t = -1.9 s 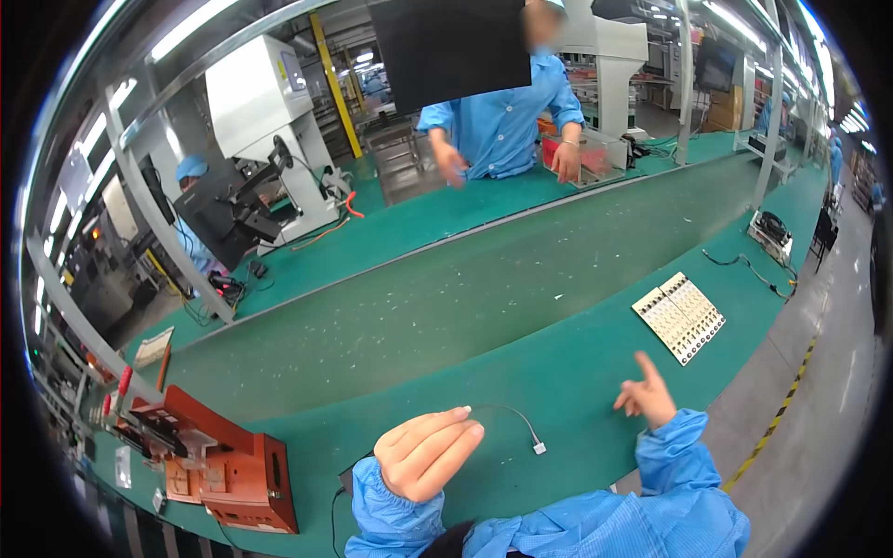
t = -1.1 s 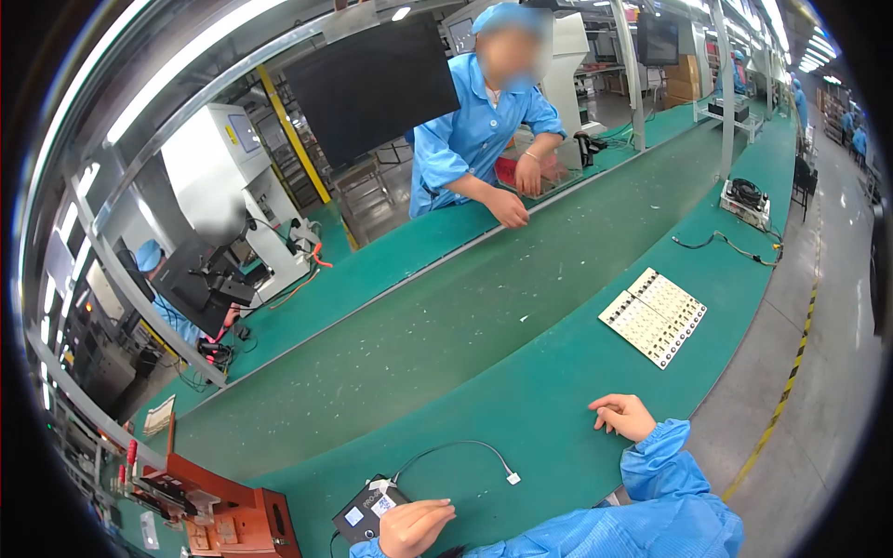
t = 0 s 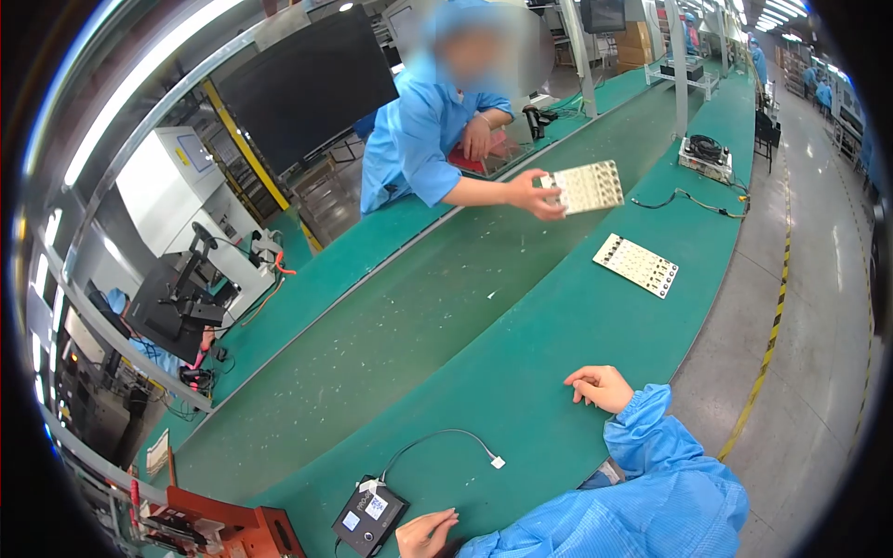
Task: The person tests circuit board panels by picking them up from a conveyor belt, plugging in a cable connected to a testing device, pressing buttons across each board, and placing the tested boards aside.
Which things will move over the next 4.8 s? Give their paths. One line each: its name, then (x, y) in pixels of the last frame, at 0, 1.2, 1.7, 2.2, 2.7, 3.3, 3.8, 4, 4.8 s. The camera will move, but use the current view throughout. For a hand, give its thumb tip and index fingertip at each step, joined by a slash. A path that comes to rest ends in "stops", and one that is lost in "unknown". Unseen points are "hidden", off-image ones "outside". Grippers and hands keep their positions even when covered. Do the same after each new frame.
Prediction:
left hand: (452, 523)/(451, 515) (446, 509)/(441, 500) (454, 520)/(452, 511) (453, 518)/(449, 508) (464, 524)/(463, 511) (443, 506)/(436, 498) (445, 510)/(442, 501) (445, 509)/(444, 502) (438, 511)/(437, 504)

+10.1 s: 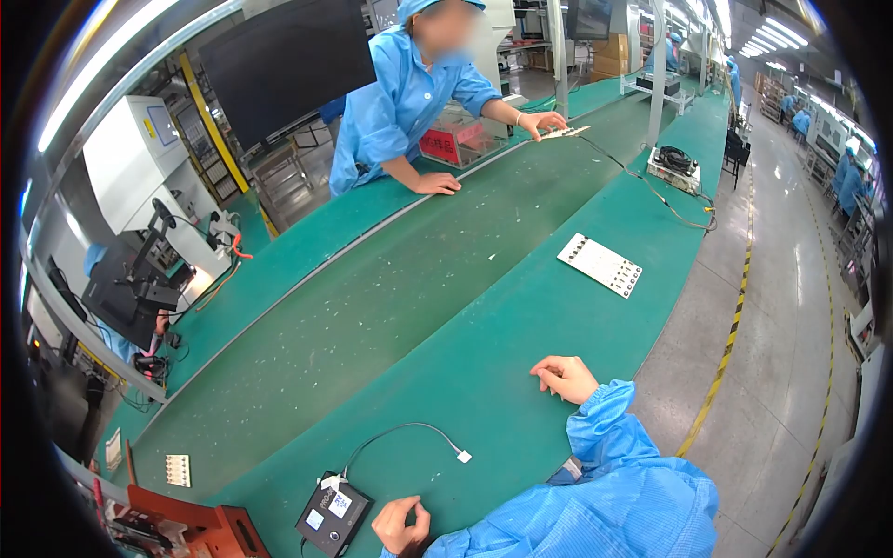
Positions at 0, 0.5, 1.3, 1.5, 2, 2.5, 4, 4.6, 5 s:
left hand: (421, 507)/(418, 499) (423, 509)/(417, 500) (424, 504)/(420, 496) (421, 505)/(418, 496) (420, 506)/(416, 497) (420, 507)/(417, 496) (413, 501)/(407, 495) (229, 443)/(214, 440) (197, 459)/(186, 470)
right hand: (541, 372)/(533, 373) (541, 372)/(533, 372) (539, 373)/(532, 373) (538, 373)/(532, 373) (540, 374)/(532, 374) (541, 375)/(532, 375) (535, 370)/(532, 375) (526, 379)/(521, 381) (520, 382)/(525, 378)

